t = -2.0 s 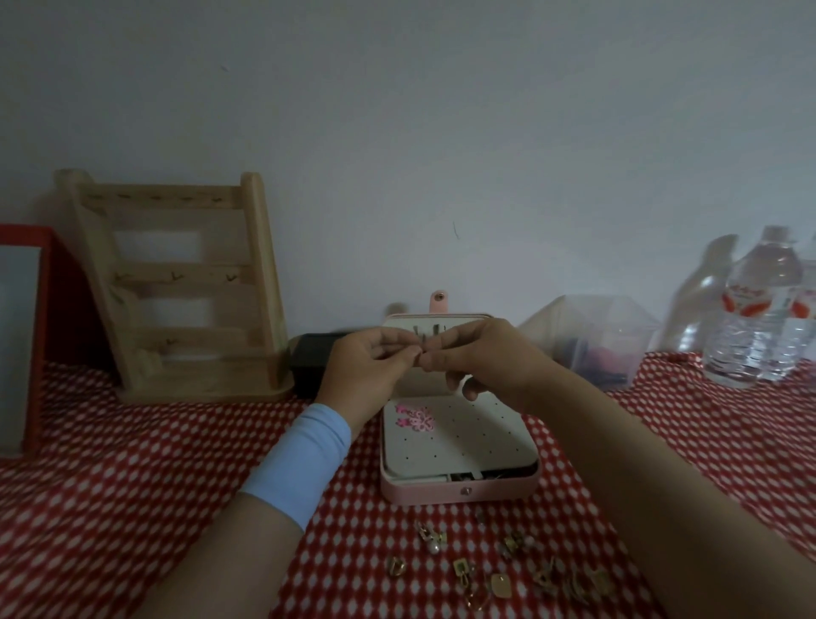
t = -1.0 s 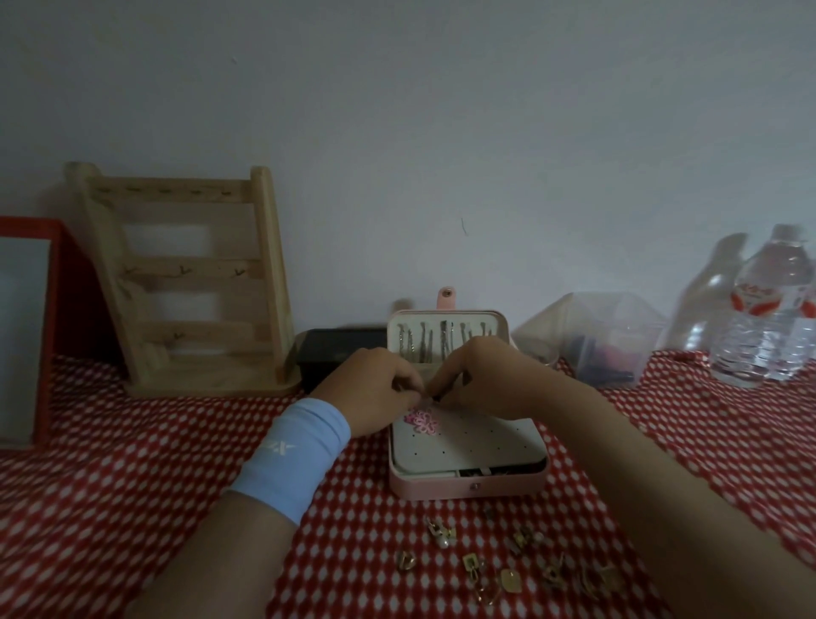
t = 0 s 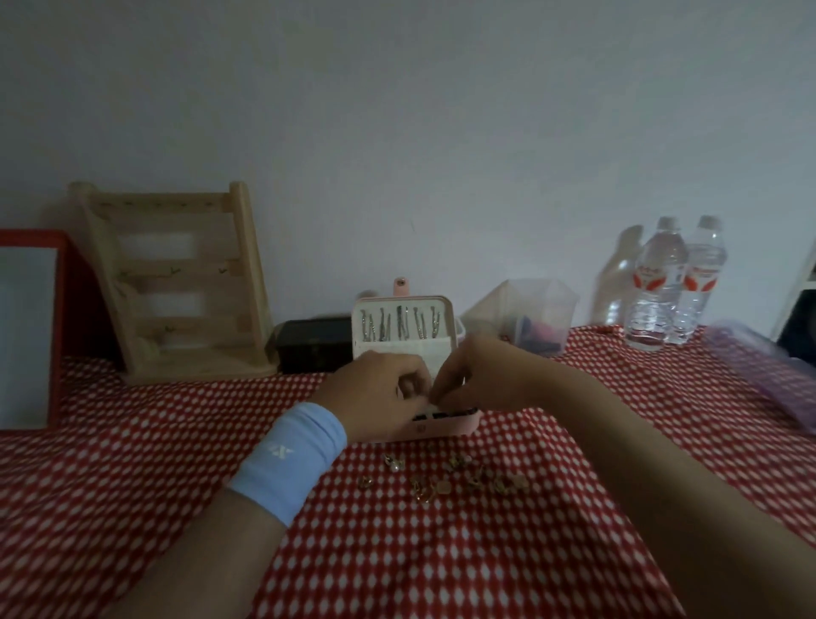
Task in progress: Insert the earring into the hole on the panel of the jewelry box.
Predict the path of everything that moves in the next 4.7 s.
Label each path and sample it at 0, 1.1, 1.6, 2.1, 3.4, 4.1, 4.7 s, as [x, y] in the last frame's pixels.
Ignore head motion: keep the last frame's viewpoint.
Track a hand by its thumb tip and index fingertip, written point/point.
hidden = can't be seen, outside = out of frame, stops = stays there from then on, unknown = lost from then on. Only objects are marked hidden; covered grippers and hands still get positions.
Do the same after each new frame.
black round gold-rimmed stud earring: hidden [440, 381] [399, 327] [391, 340] [393, 371] [390, 373] [389, 377]
left hand: [427, 397]/[430, 397] [440, 391]/[437, 373] [396, 334]/[401, 317] [389, 348]/[388, 338] [393, 371]/[389, 358] [384, 373]/[388, 370] [377, 380]/[381, 367]
right hand: [438, 402]/[425, 400] [449, 377]/[437, 375] [401, 328]/[399, 320] [399, 343]/[394, 340] [399, 372]/[391, 368] [399, 372]/[390, 370] [393, 377]/[385, 371]

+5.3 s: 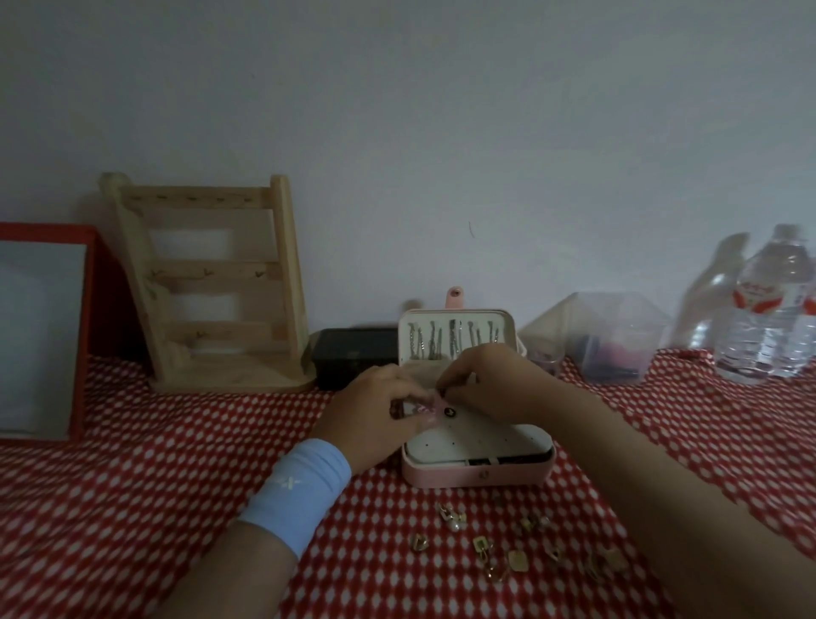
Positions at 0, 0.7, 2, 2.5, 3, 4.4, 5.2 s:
pearl earring: [455, 523] [455, 523] [428, 459] [434, 453] [435, 442] [413, 422] [430, 430]
left hand: [438, 413]/[437, 392] [423, 454]/[425, 454] [440, 488]/[436, 469] [444, 475]/[433, 443] [425, 437]/[429, 432] [403, 421]/[414, 416] [421, 414]/[426, 392]
right hand: [446, 392]/[433, 388] [460, 441]/[449, 438] [440, 452]/[429, 460] [441, 455]/[430, 457] [442, 439]/[437, 451] [423, 423]/[414, 419] [475, 409]/[456, 408]

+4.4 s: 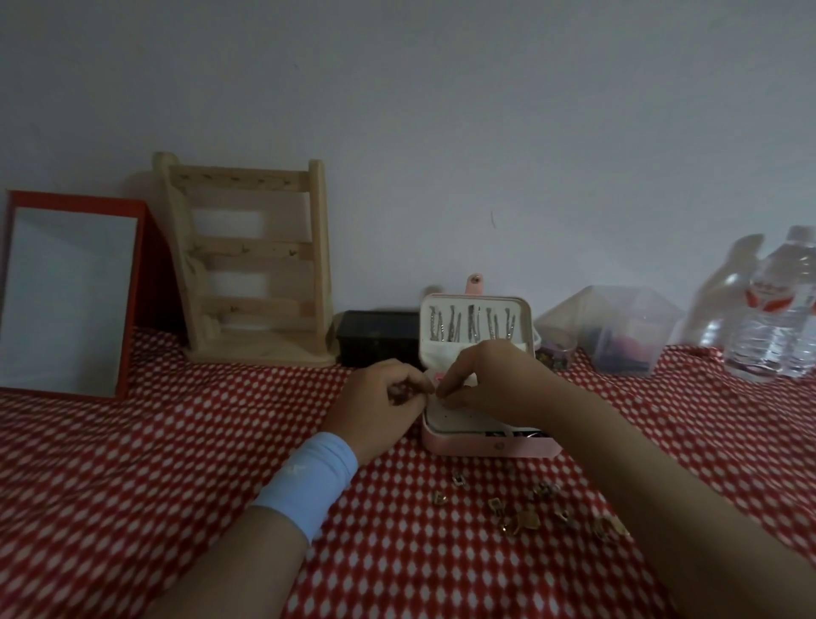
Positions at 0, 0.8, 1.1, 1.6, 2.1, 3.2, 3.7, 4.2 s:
pearl earring: [433, 394] [448, 402] stops
pearl earring: hidden hidden hidden [521, 444] [486, 378] [443, 373] [435, 408] [435, 412]
left hand: [424, 393]/[435, 389] [443, 385]/[448, 366] [525, 430]/[529, 429] [524, 462]/[528, 447] [477, 388]/[480, 377] [436, 366]/[455, 382] [429, 407]/[441, 402] [429, 406]/[441, 406]
right hand: [443, 397]/[434, 393] [493, 384]/[476, 382] [543, 449]/[526, 445] [531, 455]/[520, 436] [492, 376]/[490, 372] [450, 382]/[442, 372] [449, 411]/[438, 401] [447, 414]/[436, 408]

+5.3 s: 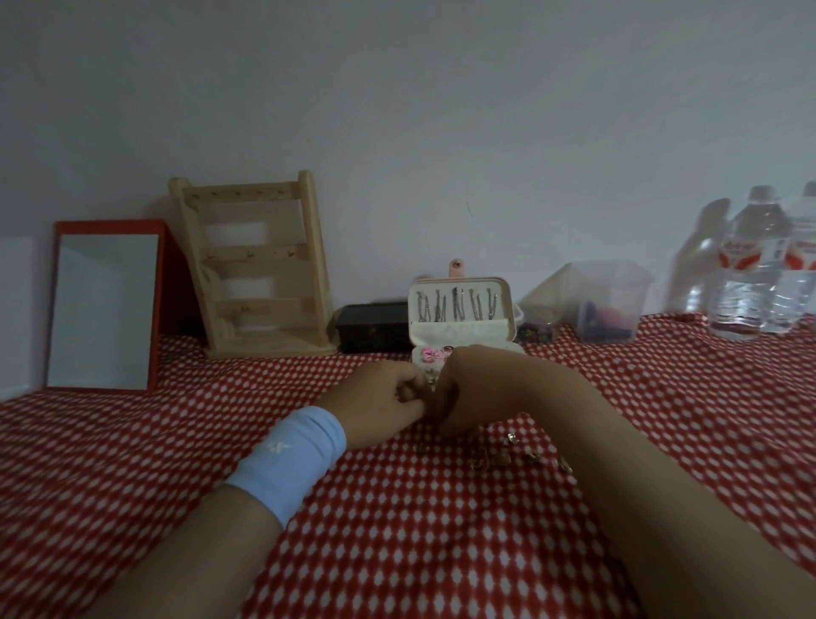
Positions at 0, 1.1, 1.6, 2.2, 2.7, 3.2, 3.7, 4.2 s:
small gold bow earring: [436, 428] [456, 319] [451, 328] [449, 330] [447, 359] [445, 361] [444, 366] [452, 361]
left hand: [427, 400]/[432, 401] [453, 322]/[454, 306] [447, 328]/[451, 330] [445, 330]/[448, 330] [438, 338]/[442, 339] [422, 352]/[445, 360] [422, 353]/[442, 366] [432, 349]/[450, 356]
right hand: [436, 427]/[430, 421] [463, 322]/[458, 312] [458, 335]/[453, 329] [452, 334]/[452, 331] [455, 356]/[447, 357] [453, 358]/[444, 357] [452, 364]/[444, 361] [460, 358]/[451, 352]

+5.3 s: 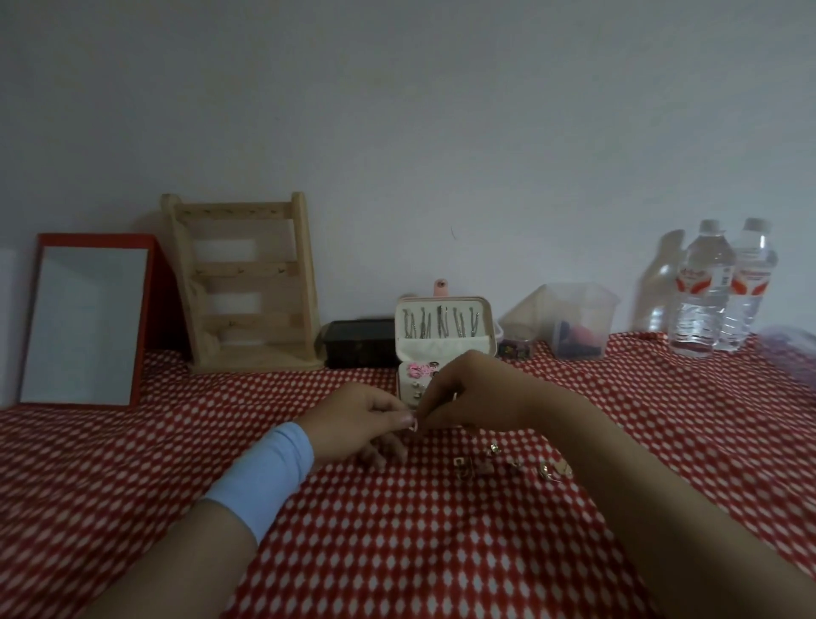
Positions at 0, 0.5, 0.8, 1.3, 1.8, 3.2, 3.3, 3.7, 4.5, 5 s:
heart-shaped earring: [413, 425] [410, 369] [424, 335] [446, 330] [446, 350] [439, 379] [438, 378] [433, 385] stops
left hand: [411, 418]/[420, 424] [407, 359]/[415, 381] [425, 321]/[427, 345] [450, 317]/[453, 335] [447, 348]/[451, 357] [430, 367]/[434, 363] [427, 375]/[435, 372] [429, 381]/[438, 379] stops
right hand: [425, 420]/[415, 417] [417, 371]/[402, 361] [430, 339]/[420, 333] [450, 331]/[441, 323] [448, 350]/[436, 342] [449, 380]/[439, 371] [448, 384]/[436, 378] [443, 388]/[431, 381] [441, 390]/[433, 384] [440, 392]/[430, 389]

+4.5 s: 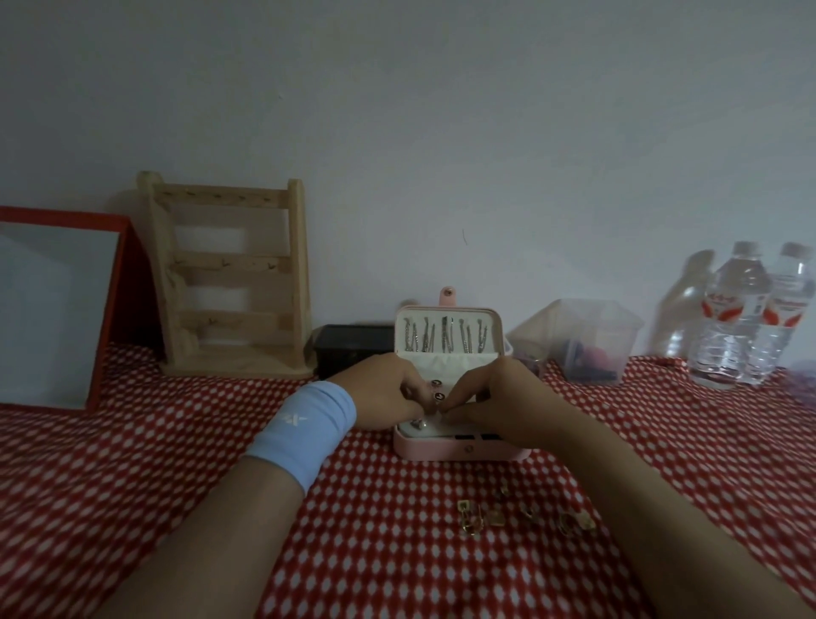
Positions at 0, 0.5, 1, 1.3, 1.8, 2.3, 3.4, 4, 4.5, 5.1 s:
gold square earring: [464, 507] [464, 507] [464, 507] [464, 507] [468, 508] [457, 397] [454, 329] [447, 330] [453, 354] [446, 376]
left hand: [424, 408]/[440, 411] [426, 406]/[439, 407] [440, 394]/[445, 399] [459, 457]/[462, 459] [465, 505]/[468, 497] [449, 398]/[449, 387] [451, 326]/[452, 327] [444, 330]/[442, 339] [452, 356]/[457, 356] [437, 369]/[446, 374]
right hand: [445, 416]/[437, 408] [444, 419]/[432, 414] [462, 403]/[453, 398] [473, 459]/[474, 463] [475, 495]/[476, 500] [462, 412]/[451, 398] [458, 332]/[451, 321] [452, 320]/[452, 328] [458, 352]/[457, 353] [457, 366]/[446, 365]

